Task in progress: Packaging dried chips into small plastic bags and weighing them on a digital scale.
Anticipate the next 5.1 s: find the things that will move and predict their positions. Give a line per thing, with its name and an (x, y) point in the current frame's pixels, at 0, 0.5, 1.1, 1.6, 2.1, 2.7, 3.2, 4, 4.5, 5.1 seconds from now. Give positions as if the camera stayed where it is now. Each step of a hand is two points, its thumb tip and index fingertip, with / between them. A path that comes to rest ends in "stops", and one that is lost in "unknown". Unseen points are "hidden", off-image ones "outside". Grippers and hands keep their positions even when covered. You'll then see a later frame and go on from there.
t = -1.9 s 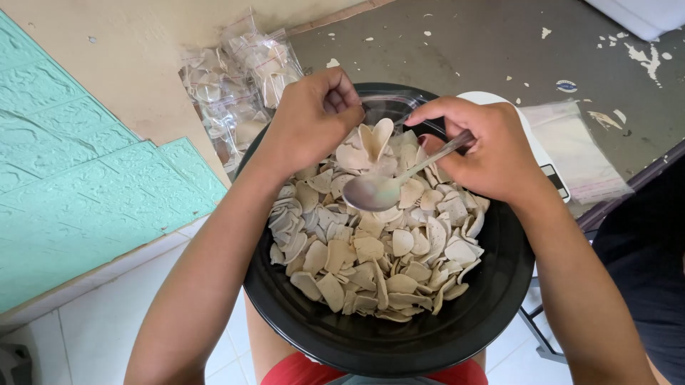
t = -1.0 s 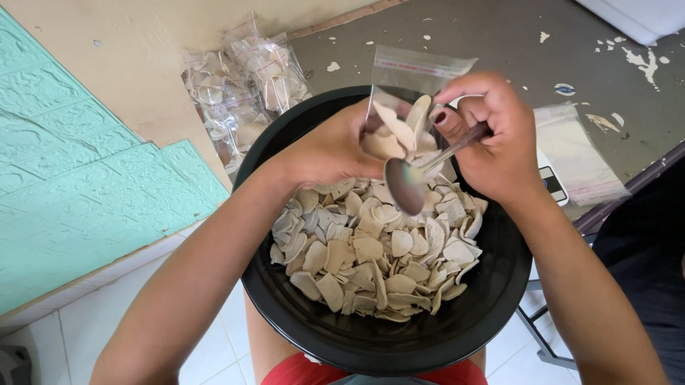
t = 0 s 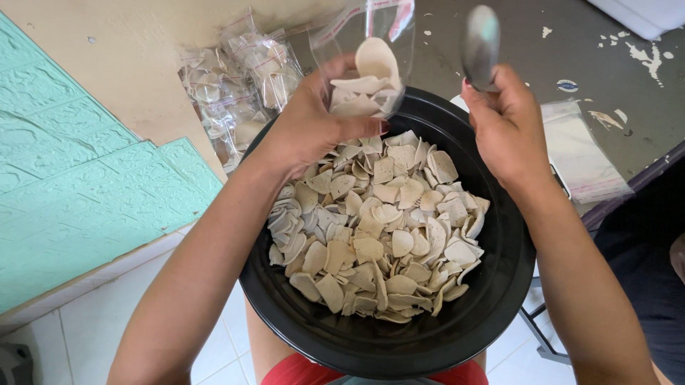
metal spoon: (481, 59) (525, 42) (399, 172) (383, 186) (387, 226) (375, 250) (372, 258) (401, 163) (401, 186) (403, 218)
small clear plastic bag of chips: (364, 66) (358, 68) (345, 68) (352, 68) (354, 66) (357, 73) (356, 75) (359, 72) (359, 72) (367, 80)
left hand: (381, 135)/(368, 60) (384, 127)/(361, 54) (372, 86)/(324, 38) (378, 93)/(358, 56) (382, 108)/(358, 60) (380, 112)/(360, 75) (379, 113)/(361, 71) (381, 109)/(362, 71) (381, 110)/(365, 71) (385, 119)/(364, 74)
right hand: (465, 88)/(470, 96) (474, 113)/(435, 108) (407, 175)/(433, 165) (415, 166)/(403, 174) (401, 211)/(400, 213) (390, 237)/(385, 236) (380, 245)/(382, 237) (400, 146)/(433, 141) (400, 181)/(417, 167) (398, 207)/(417, 196)

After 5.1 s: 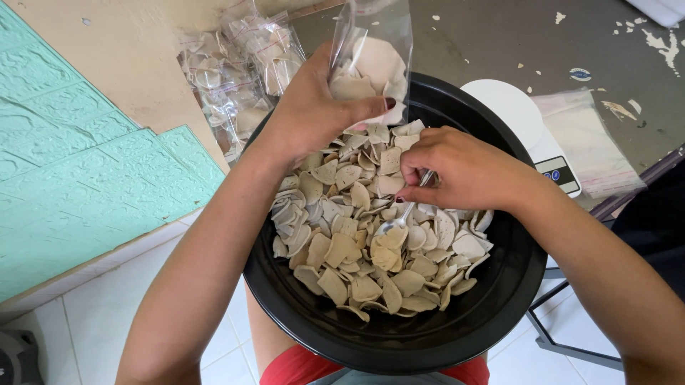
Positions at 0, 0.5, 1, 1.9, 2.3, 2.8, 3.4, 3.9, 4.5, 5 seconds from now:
metal spoon: (406, 213) (445, 145) (452, 101) outside (458, 18) (420, 53) outside outside (506, 62) (554, 32)
small clear plastic bag of chips: (370, 66) (379, 109) (398, 124) (381, 82) (386, 86) (397, 81) (480, 40) (578, 65) (516, 115) (517, 114)
left hand: (389, 108)/(367, 60) (368, 160)/(373, 97) (375, 184)/(400, 104) (388, 134)/(379, 98) (403, 134)/(392, 89) (408, 134)/(398, 99) (406, 115)/(404, 40) (392, 122)/(405, 82) (390, 135)/(402, 109) (390, 142)/(402, 114)
right hand: (400, 201)/(420, 189) (455, 86)/(478, 115) (446, 60)/(481, 85) (563, 35)/(545, 27) (523, 47)/(513, 34) (459, 78)/(448, 81) (517, 34)/(520, 27) (620, 42)/(624, 43) (549, 87)/(523, 76) (582, 64)/(557, 57)

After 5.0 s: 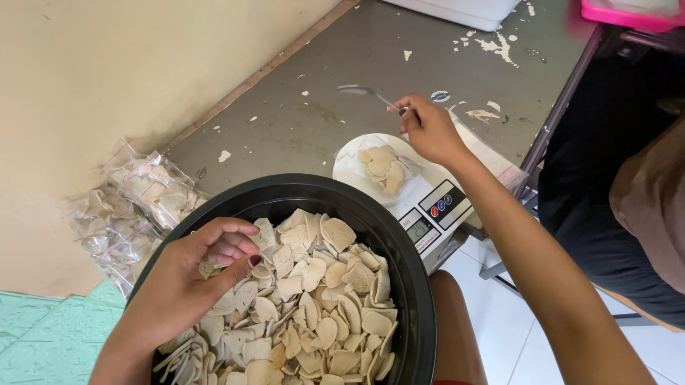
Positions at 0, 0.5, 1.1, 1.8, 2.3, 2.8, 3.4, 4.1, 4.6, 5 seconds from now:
metal spoon: (378, 96) (403, 91) (387, 102) (368, 126) (375, 58) (196, 101) (299, 259) (299, 274) (295, 279) (294, 283)
small clear plastic bag of chips: (384, 168) (384, 168) (384, 168) (382, 171) (364, 117) (186, 205) (87, 209) (161, 197) (148, 195) (144, 197)
left hand: (252, 265)/(257, 232) (253, 267)/(259, 234) (256, 268)/(260, 236) (252, 269)/(257, 243) (251, 259)/(237, 215) (232, 259)/(205, 196) (123, 232)/(109, 220) (198, 227)/(189, 222) (189, 219)/(156, 209) (212, 221)/(181, 188)
right hand: (412, 113)/(392, 112) (414, 111)/(416, 124) (397, 119)/(407, 134) (376, 144)/(388, 154) (385, 85)/(388, 92) (217, 163)/(223, 171) (334, 248)/(337, 249) (334, 259)/(335, 254) (332, 262)/(334, 257) (336, 264)/(337, 257)

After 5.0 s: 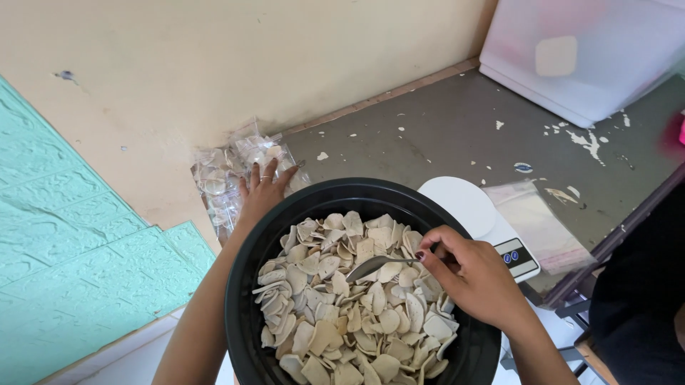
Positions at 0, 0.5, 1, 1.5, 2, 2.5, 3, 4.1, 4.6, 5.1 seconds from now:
metal spoon: (383, 261) (386, 263) (388, 265) (535, 202) (594, 250) (571, 249) (601, 258) (369, 241) (377, 234) (381, 212)
small clear plastic bag: hidden hidden hidden hidden hidden (537, 222) (549, 231) (355, 236) (349, 223) (342, 229)
left hand: (312, 198)/(295, 166) (308, 188)/(298, 155) (308, 195)/(297, 166) (281, 151)/(267, 130) (335, 252)/(336, 214) (330, 253)/(334, 224) (330, 252)/(334, 230) (366, 241)/(362, 195) (350, 240)/(357, 195) (356, 246)/(368, 200)
right hand: (425, 256)/(424, 253) (426, 257)/(426, 250) (429, 256)/(428, 252) (537, 232)/(534, 229) (580, 271)/(586, 263) (567, 265)/(571, 260) (597, 272)/(594, 268) (381, 226)/(375, 225) (392, 227)/(389, 225) (387, 229)/(387, 221)

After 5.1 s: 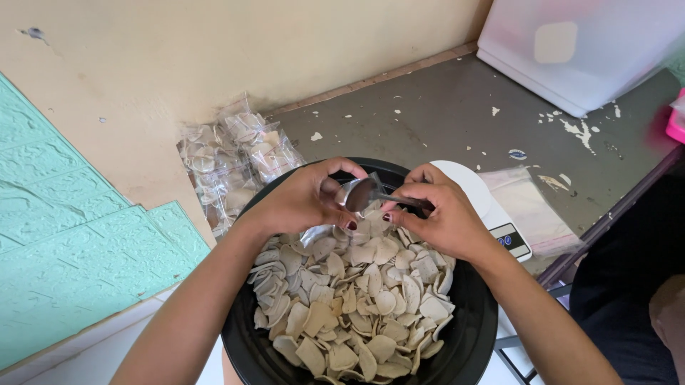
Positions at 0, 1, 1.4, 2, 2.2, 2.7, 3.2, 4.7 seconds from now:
metal spoon: (382, 197) (363, 238) (363, 232) (373, 221) (368, 227) (368, 228) (391, 193) (380, 196)
small clear plastic bag: (340, 214) (357, 219) (358, 235) (369, 228) (370, 229) (372, 226) (363, 210) (359, 212)
left hand: (356, 232)/(368, 184) (347, 231)/(369, 195) (353, 237)/(373, 203) (361, 234)/(379, 205) (366, 238)/(382, 203) (364, 239)/(388, 201) (339, 185)/(342, 174) (366, 237)/(373, 175)
right hand: (388, 215)/(388, 207) (385, 240)/(372, 228) (381, 236)/(376, 220) (379, 233)/(365, 229) (380, 236)/(371, 225) (372, 243)/(381, 210) (389, 218)/(393, 185) (386, 217)/(389, 189)

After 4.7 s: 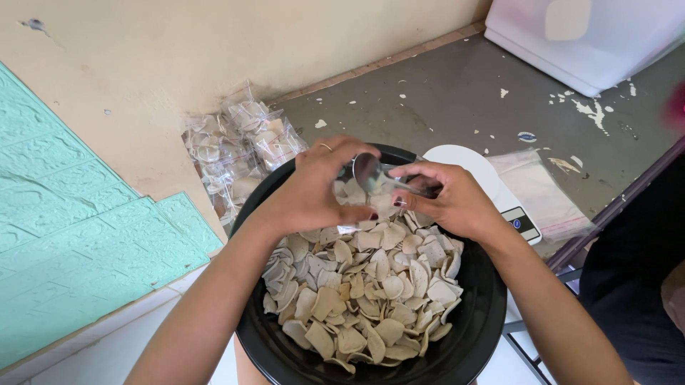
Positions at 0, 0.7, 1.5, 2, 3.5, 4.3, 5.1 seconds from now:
metal spoon: (385, 179) (383, 154) (450, 185) (439, 194) (407, 215) (436, 164) (445, 175)
small clear plastic bag: (364, 196) (360, 202) (360, 190) (362, 190) (353, 193) (354, 192) (353, 187)
left hand: (371, 219)/(377, 157) (356, 201)/(359, 187) (347, 210)/(356, 178) (352, 204)/(351, 181) (351, 182)/(344, 184) (347, 179)/(349, 182) (348, 173)/(349, 172)
right hand: (392, 200)/(395, 172) (424, 158)/(418, 161) (510, 131)/(486, 149) (472, 139)/(456, 165) (428, 161)/(421, 174) (497, 131)/(487, 140) (515, 132)/(497, 138)

